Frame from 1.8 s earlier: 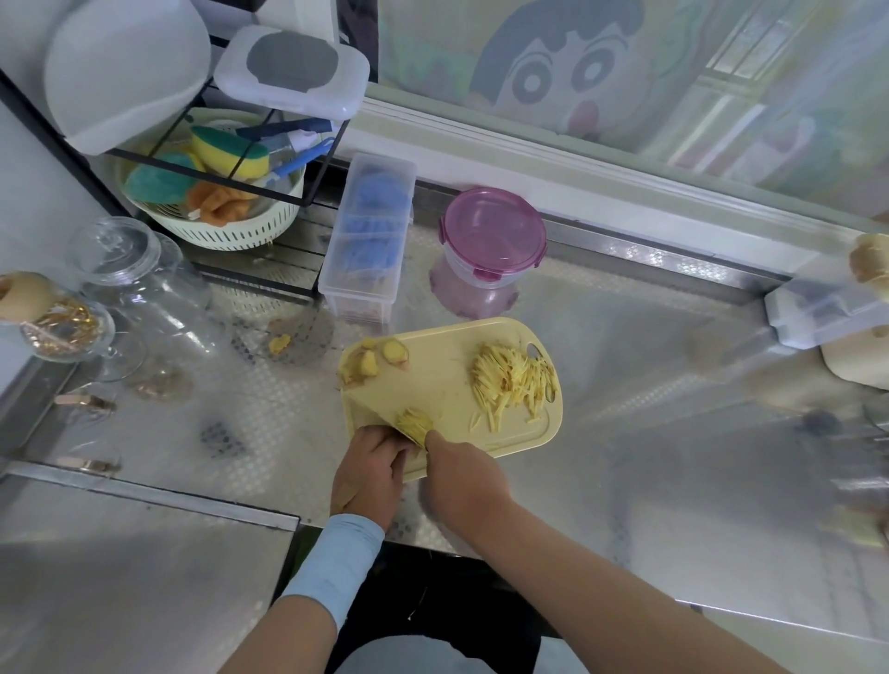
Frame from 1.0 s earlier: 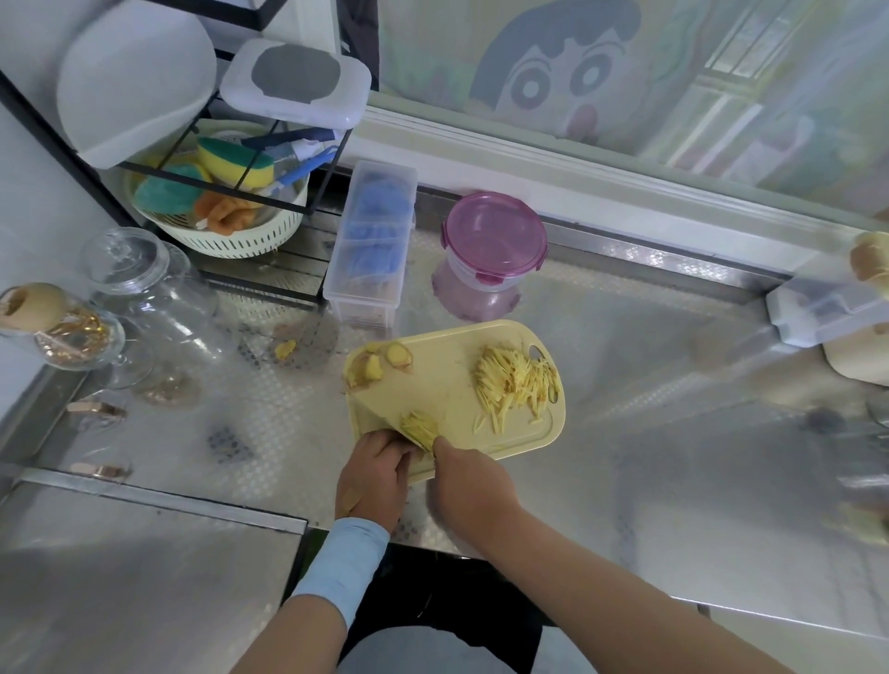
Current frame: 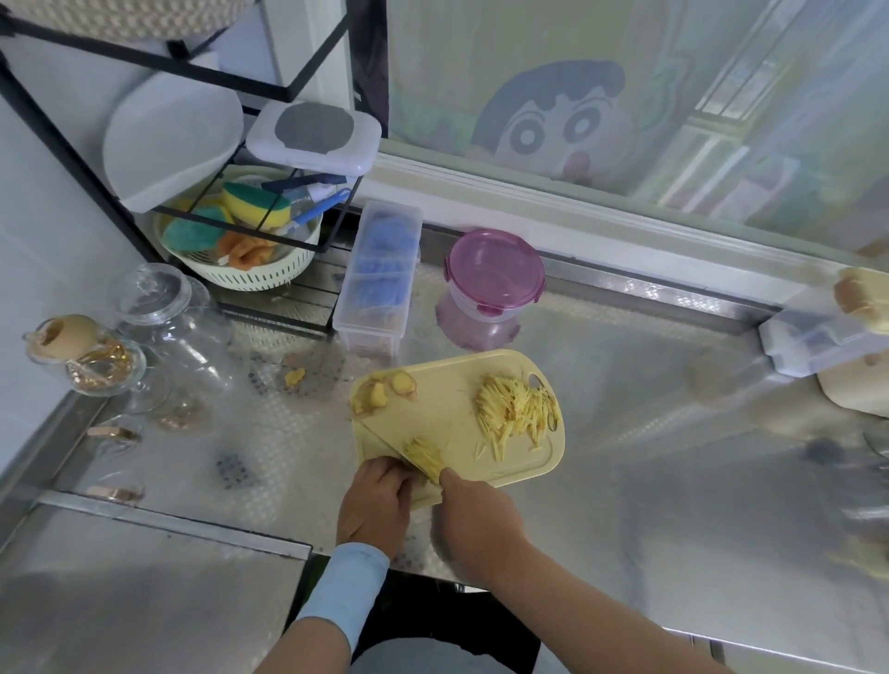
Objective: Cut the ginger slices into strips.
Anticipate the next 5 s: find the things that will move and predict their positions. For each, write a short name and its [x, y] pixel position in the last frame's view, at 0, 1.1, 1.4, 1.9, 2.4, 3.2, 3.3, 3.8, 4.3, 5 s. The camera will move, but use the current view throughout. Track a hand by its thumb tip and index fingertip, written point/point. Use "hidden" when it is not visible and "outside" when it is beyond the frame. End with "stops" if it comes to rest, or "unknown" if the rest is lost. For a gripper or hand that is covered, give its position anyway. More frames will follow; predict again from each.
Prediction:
cleaver with black handle: [406, 459] [416, 476] [397, 454] [413, 474] [395, 452] [397, 457] [398, 459] [394, 457] [404, 469] [396, 465]
right hand: [449, 503]/[444, 497] [451, 516]/[456, 511] [444, 499]/[441, 492] [454, 510]/[455, 507] [440, 496]/[434, 484] [443, 497]/[436, 490] [443, 500]/[437, 493] [440, 499]/[433, 490] [450, 512]/[448, 504] [436, 502]/[433, 495]

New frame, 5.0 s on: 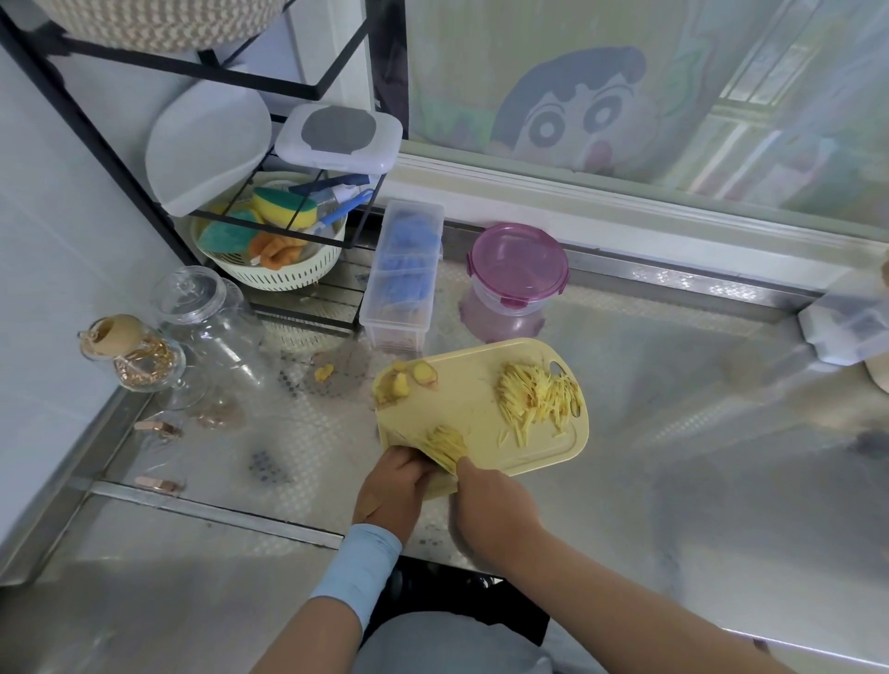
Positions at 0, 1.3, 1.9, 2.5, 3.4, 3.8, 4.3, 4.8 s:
cleaver with black handle: [424, 457] [411, 440] [419, 450] [422, 457] [420, 459] [401, 438] stops
right hand: [464, 493]/[461, 486] [461, 489]/[457, 478] [464, 491]/[461, 484] [463, 500]/[462, 489] [462, 502]/[460, 491] [452, 484]/[447, 472] [457, 486]/[453, 481] [454, 487]/[452, 479]

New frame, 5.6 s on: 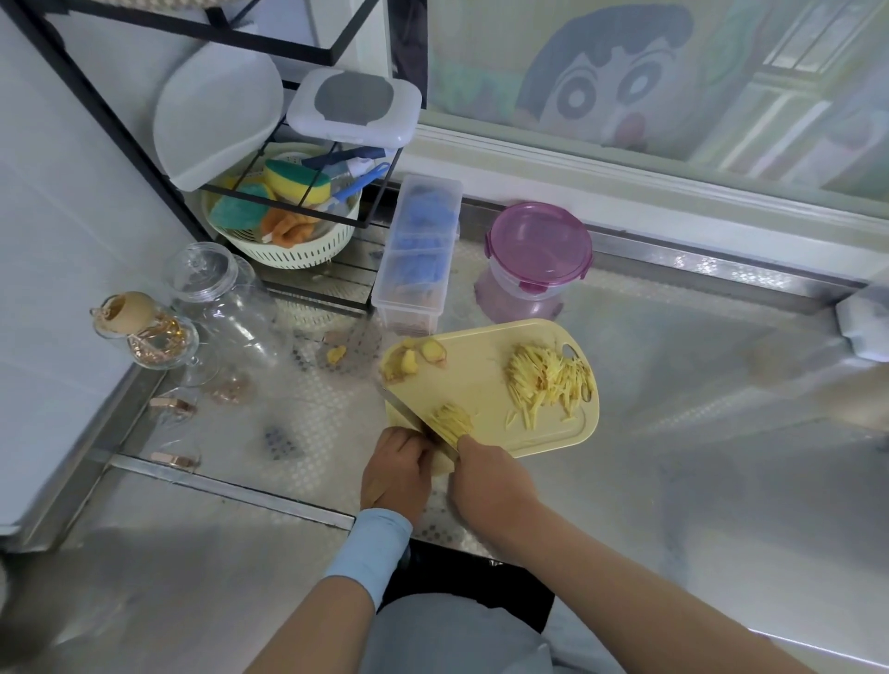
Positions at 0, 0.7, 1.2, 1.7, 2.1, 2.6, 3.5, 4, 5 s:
cleaver with black handle: [421, 427] [425, 431] [429, 431] [459, 410] [461, 419] [505, 363] [538, 378] [560, 414] [560, 420]
small bunch of ginger strips: [450, 422] [452, 424] [453, 425] [466, 415] [476, 407] [489, 397] [525, 400] [550, 376] [561, 378]
left hand: [424, 452]/[429, 455] [425, 451]/[430, 457] [423, 451]/[428, 456] [430, 410]/[435, 409] [395, 445]/[405, 427] [425, 412]/[438, 397] [518, 378]/[512, 361] [566, 388]/[554, 370] [572, 395]/[556, 371]
right hand: [468, 470]/[465, 465] [471, 474]/[465, 467] [474, 476]/[469, 468] [499, 455]/[502, 453] [494, 453]/[505, 466] [536, 401]/[542, 419] [566, 390]/[562, 383] [603, 428]/[599, 422] [608, 425]/[603, 419]

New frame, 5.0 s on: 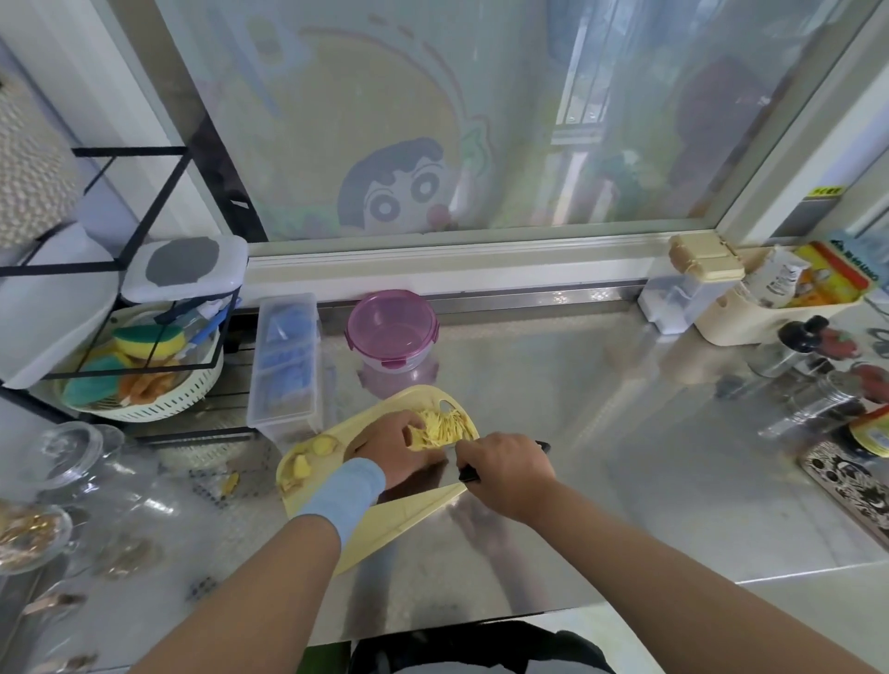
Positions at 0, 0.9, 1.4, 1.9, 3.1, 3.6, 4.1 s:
cleaver with black handle: [431, 474] [370, 475] [372, 438] [382, 433] [367, 433] [356, 454] [387, 409]
ginger slices: [324, 446] [324, 446] [324, 446] hidden [347, 502] [364, 520] [369, 529]
left hand: [438, 447]/[423, 431] [346, 530]/[346, 507] [329, 478]/[337, 455] [323, 457]/[332, 442] [326, 479]/[340, 456] [341, 506]/[333, 501] [350, 430]/[355, 420]
right hand: [468, 464]/[466, 459] [394, 498]/[404, 509] [395, 465]/[402, 476] [401, 469]/[406, 481] [398, 459]/[403, 471] [394, 481]/[396, 479] [431, 413]/[418, 409]

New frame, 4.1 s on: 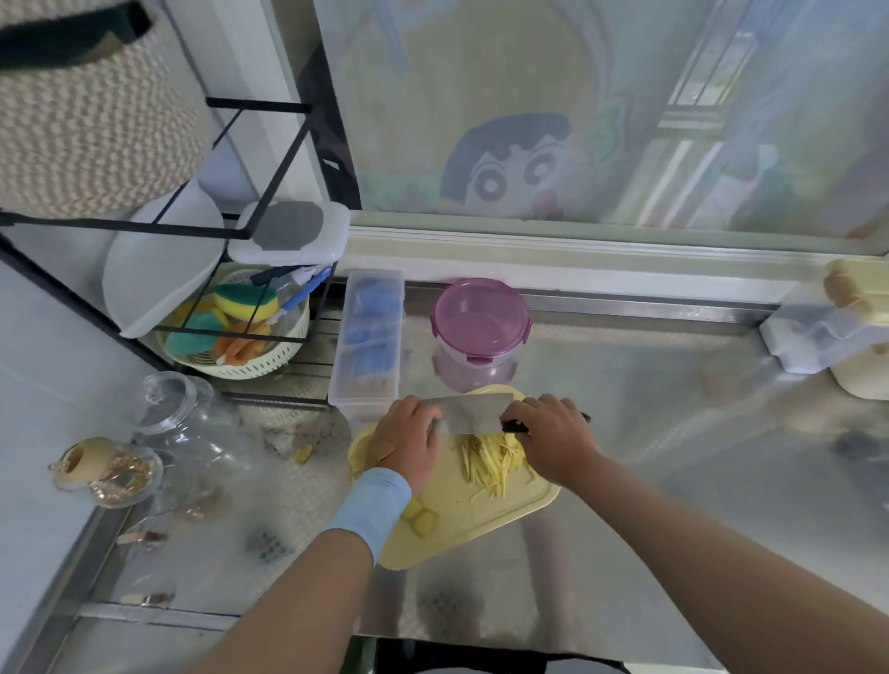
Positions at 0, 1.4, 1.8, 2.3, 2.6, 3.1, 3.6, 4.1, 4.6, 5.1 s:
cleaver with black handle: [475, 414] [505, 421] stops
yellow cutting board: [453, 477] [466, 487] [479, 497] [485, 490] stops
ginger slices: [421, 520] [421, 520] [421, 520] [435, 508] [432, 510] [437, 504] [444, 507] [450, 507] [441, 505] [446, 501]
ginger slices: [389, 460] [389, 460] [389, 460] [389, 460] [389, 460] [389, 460] [389, 460] [389, 460] [396, 458] [398, 480]
left hand: [431, 427]/[436, 417] [458, 486]/[467, 454] [425, 486]/[446, 463] [428, 511]/[432, 493] [419, 512]/[429, 484] [425, 512]/[427, 491] [428, 519]/[426, 503] [416, 482]/[422, 479] [397, 469]/[402, 443] [403, 494]/[408, 466]
right hand: [517, 424]/[502, 416] [577, 518]/[557, 489] [533, 513]/[515, 500] [435, 529]/[452, 497] [426, 537]/[443, 500] [449, 502]/[441, 496] [445, 499]/[433, 495] [438, 520]/[436, 494] [421, 467]/[430, 442] [409, 485]/[412, 474]

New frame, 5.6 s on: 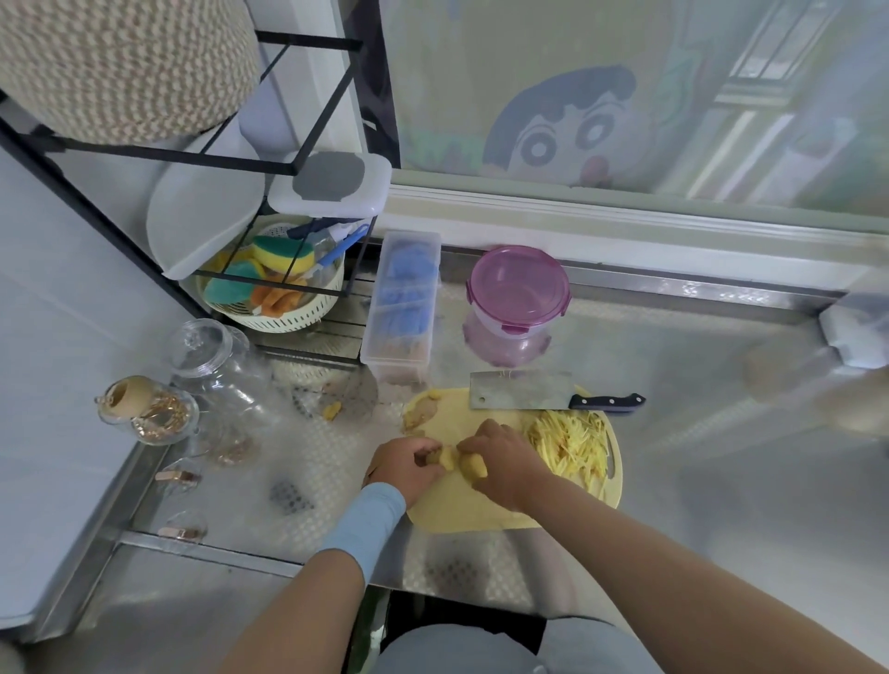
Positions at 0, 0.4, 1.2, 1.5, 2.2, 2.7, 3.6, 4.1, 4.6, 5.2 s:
ginger slices: [443, 457] [444, 460] [447, 466] [449, 464] [447, 470] [444, 473] [459, 464] [459, 462] [461, 467] hidden
left hand: [444, 464]/[442, 444] [442, 461]/[444, 445] [444, 459]/[448, 448] [448, 460]/[449, 443] [448, 481]/[449, 448] [442, 462]/[441, 456] [456, 473]/[463, 458] [463, 480]/[473, 441] [472, 479]/[471, 455] [473, 480]/[473, 463]
right hand: [469, 476]/[457, 442] [473, 480]/[464, 451] [465, 476]/[456, 456] [462, 481]/[460, 431] [470, 476]/[461, 435] [464, 477]/[450, 448] [486, 452]/[475, 445] [480, 456]/[479, 441] [489, 455]/[479, 446] [488, 448]/[480, 430]

